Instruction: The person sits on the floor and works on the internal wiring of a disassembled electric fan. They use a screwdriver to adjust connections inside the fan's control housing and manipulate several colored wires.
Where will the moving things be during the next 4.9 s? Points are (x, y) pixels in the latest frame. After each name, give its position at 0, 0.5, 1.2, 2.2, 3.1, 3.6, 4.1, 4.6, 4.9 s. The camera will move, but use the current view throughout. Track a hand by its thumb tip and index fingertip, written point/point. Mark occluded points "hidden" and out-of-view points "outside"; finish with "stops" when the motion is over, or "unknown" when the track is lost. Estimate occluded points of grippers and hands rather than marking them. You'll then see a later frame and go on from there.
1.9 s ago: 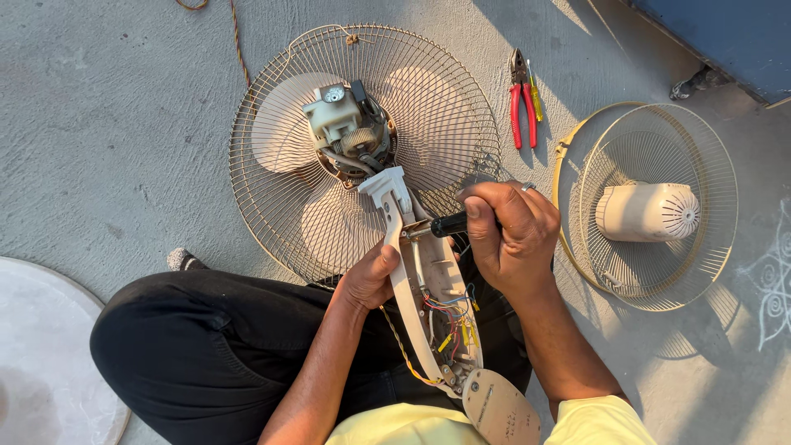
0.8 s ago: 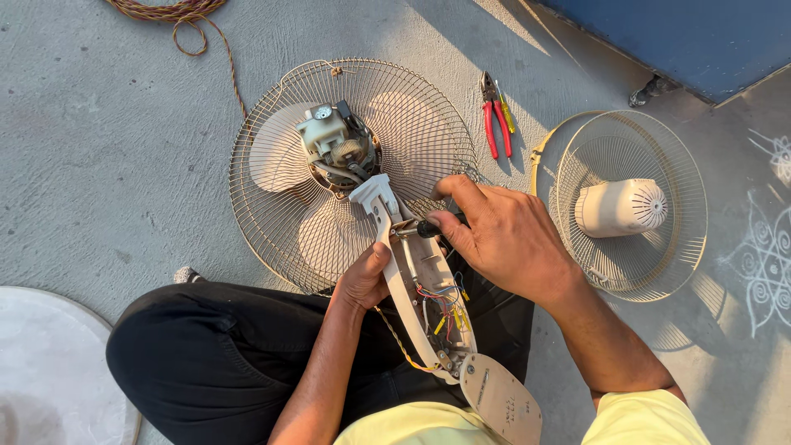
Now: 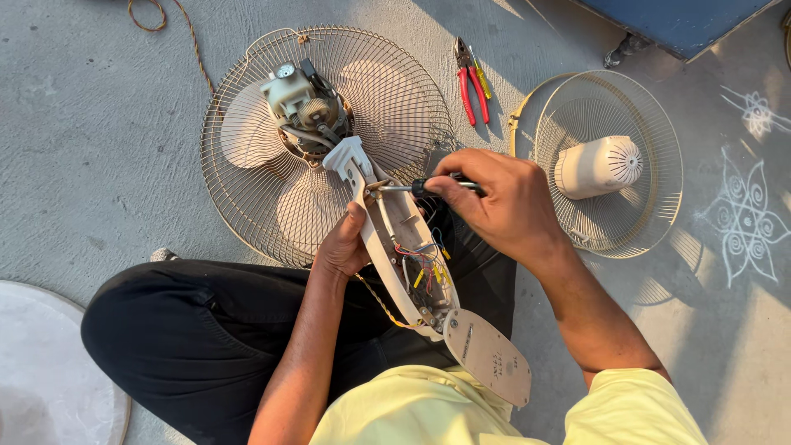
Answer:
black-handled screwdriver: (426, 187) (520, 282) (513, 305) (501, 291) (481, 316) (473, 318) (466, 312) (459, 312) (456, 309)
left hand: (350, 205)/(400, 194) (347, 202)/(395, 187) (356, 193)/(382, 179) (384, 223)/(407, 215) (388, 274)/(420, 243) (387, 280)/(420, 242) (391, 270)/(409, 244) (393, 265)/(413, 240) (394, 265)/(412, 235)
right hand: (431, 187)/(444, 173) (540, 297)/(529, 269) (518, 320)/(528, 293) (508, 305)/(509, 281) (498, 332)/(498, 306) (492, 335)/(493, 308) (486, 330)/(495, 297) (477, 330)/(492, 299) (473, 325)/(488, 297)

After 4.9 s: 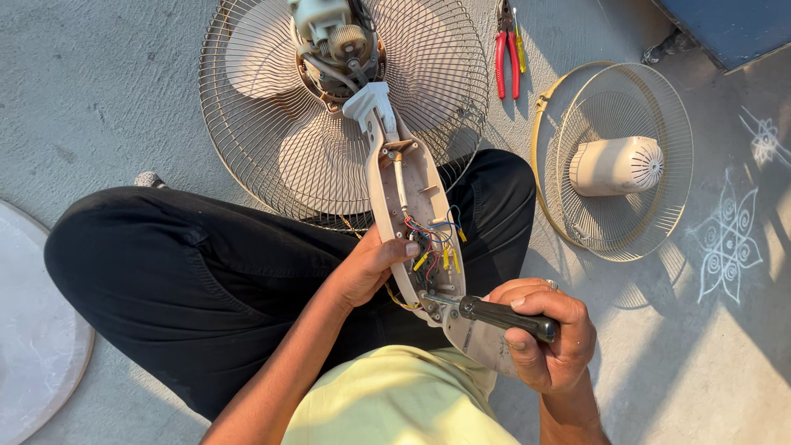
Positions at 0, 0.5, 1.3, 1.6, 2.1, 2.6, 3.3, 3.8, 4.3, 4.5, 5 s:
black-handled screwdriver: (487, 311) (471, 304) (467, 300) (470, 303) (477, 307) (471, 299) (479, 300) (475, 298) (469, 303) (465, 307) (466, 309)
right hand: (505, 333)/(524, 304) (475, 329)/(494, 302) (477, 312)/(488, 286) (479, 317)/(496, 293) (479, 335)/(496, 279) (485, 310)/(493, 262) (477, 327)/(512, 279) (498, 310)/(503, 286) (476, 322)/(479, 281) (480, 342)/(484, 307) (476, 354)/(485, 321)

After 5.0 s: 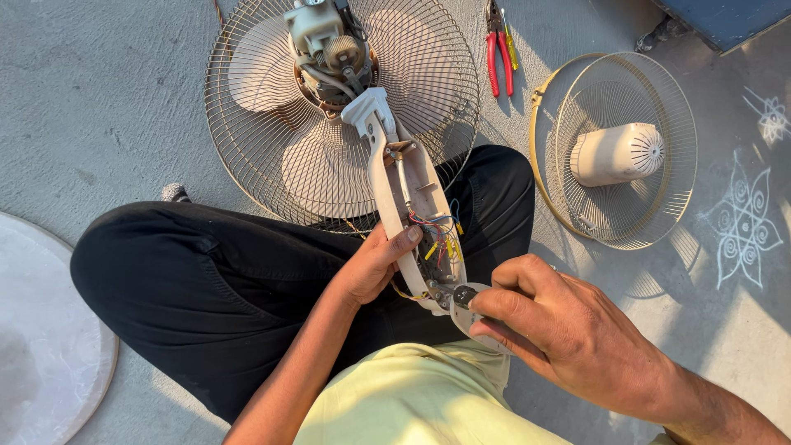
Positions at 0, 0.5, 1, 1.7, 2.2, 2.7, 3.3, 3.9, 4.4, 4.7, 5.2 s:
black-handled screwdriver: (466, 297) (481, 287) (473, 289) (465, 304) (539, 258) (501, 288) (494, 285) (492, 288) (490, 286) (476, 280) (464, 277)
left hand: (414, 231)/(431, 220) (415, 231)/(432, 220) (416, 232)/(433, 218) (418, 231)/(435, 218) (417, 229)/(435, 220) (414, 230)/(433, 222) (414, 228)/(430, 219) (414, 226)/(429, 217) (413, 226)/(430, 218) (410, 265)/(422, 224) (411, 264)/(428, 233)
right hand: (479, 339)/(485, 307) (488, 317)/(509, 268) (482, 298)/(493, 269) (462, 354)/(475, 320) (556, 276)/(549, 246) (518, 316)/(516, 281) (513, 313)/(510, 279) (510, 316)/(508, 279) (509, 315)/(506, 281) (492, 311)/(497, 276) (518, 292)/(497, 279)

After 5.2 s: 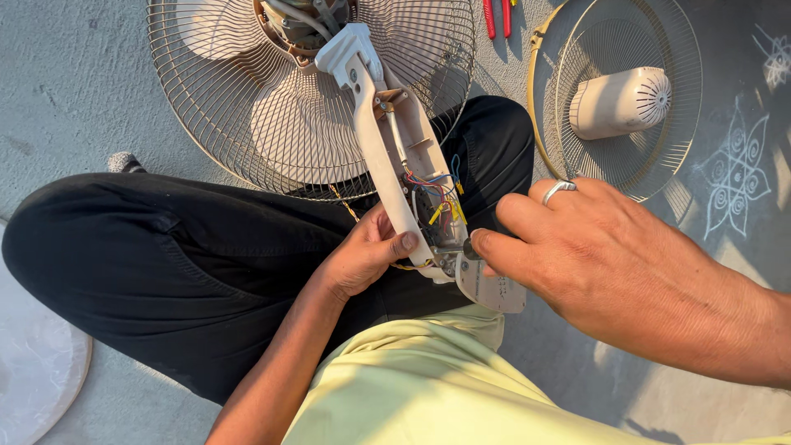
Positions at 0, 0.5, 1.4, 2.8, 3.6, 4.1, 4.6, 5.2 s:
black-handled screwdriver: (472, 250) (478, 256) (483, 254) hidden (553, 247) (553, 278) (545, 270) (539, 274)
disassembled electric fan with open control housing: (370, 80) (374, 78) (375, 82) (373, 87) (385, 89) stops
left hand: (412, 236)/(428, 202) (420, 231)/(430, 199) (420, 232)/(430, 198) (421, 233)/(427, 202) (433, 271)/(441, 212) (435, 270)/(444, 213) stops
right hand: (530, 264)/(508, 251) (503, 292)/(477, 242) (511, 262)/(472, 248) (488, 253)/(458, 233) (570, 269)/(590, 249) (567, 293)/(632, 278) (562, 281)/(620, 259) (556, 290)/(595, 284)

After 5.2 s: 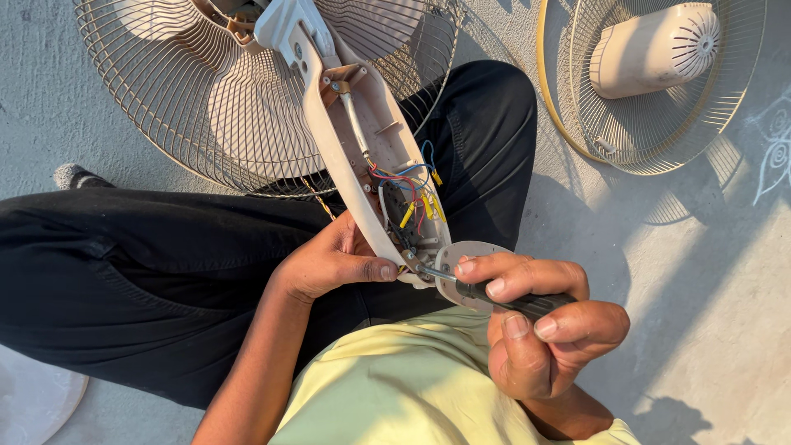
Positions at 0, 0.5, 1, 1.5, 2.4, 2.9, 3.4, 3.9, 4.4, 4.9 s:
black-handled screwdriver: (492, 292) (469, 283) (456, 273) (476, 294) (461, 277) (491, 270) (483, 272) (488, 249) (483, 256) (476, 260)
disassembled electric fan with open control housing: (318, 59) (323, 62) (327, 74) (328, 67) (325, 59) (325, 58) (322, 52) (315, 51) (324, 51) (318, 46)
left hand: (393, 274)/(407, 208) (400, 276)/(412, 212) (401, 282)/(416, 226) (402, 275)/(414, 211) (398, 271)/(412, 209) (398, 272)/(412, 208) (397, 266)/(414, 200) (400, 263)/(416, 188) (406, 262)/(415, 188) (401, 259)/(414, 199)
right hand: (513, 310)/(556, 309) (650, 337)/(556, 344) (598, 298)/(556, 326) (663, 348)/(590, 307) (547, 356)/(498, 288) (505, 299)/(528, 248) (497, 295)/(488, 227) (493, 269)/(522, 223) (503, 278)/(522, 253) (478, 286)/(496, 217)

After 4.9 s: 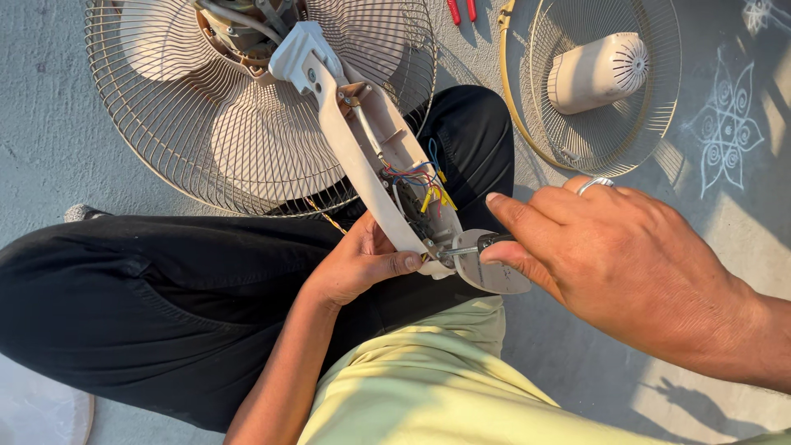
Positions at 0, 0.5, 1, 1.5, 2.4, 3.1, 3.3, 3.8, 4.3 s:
black-handled screwdriver: (492, 245) (502, 241) (538, 233) (534, 209) (541, 222) (547, 217) (553, 209) (547, 199) (545, 199)
disassembled electric fan with open control housing: (329, 82) (324, 76) (345, 56) (352, 66) (353, 60) stops
left hand: (419, 261)/(422, 208) (423, 244)/(423, 196) (453, 224)/(454, 178) (453, 226)/(454, 184) (445, 228)/(445, 182) stops
right hand: (497, 266)/(504, 206) (510, 271)/(510, 225) (534, 260)/(570, 223) (529, 212)/(573, 166) (559, 232)/(607, 218) (584, 209)/(603, 198) (594, 212)/(627, 182) (571, 201)/(607, 177) (564, 193)/(616, 173)

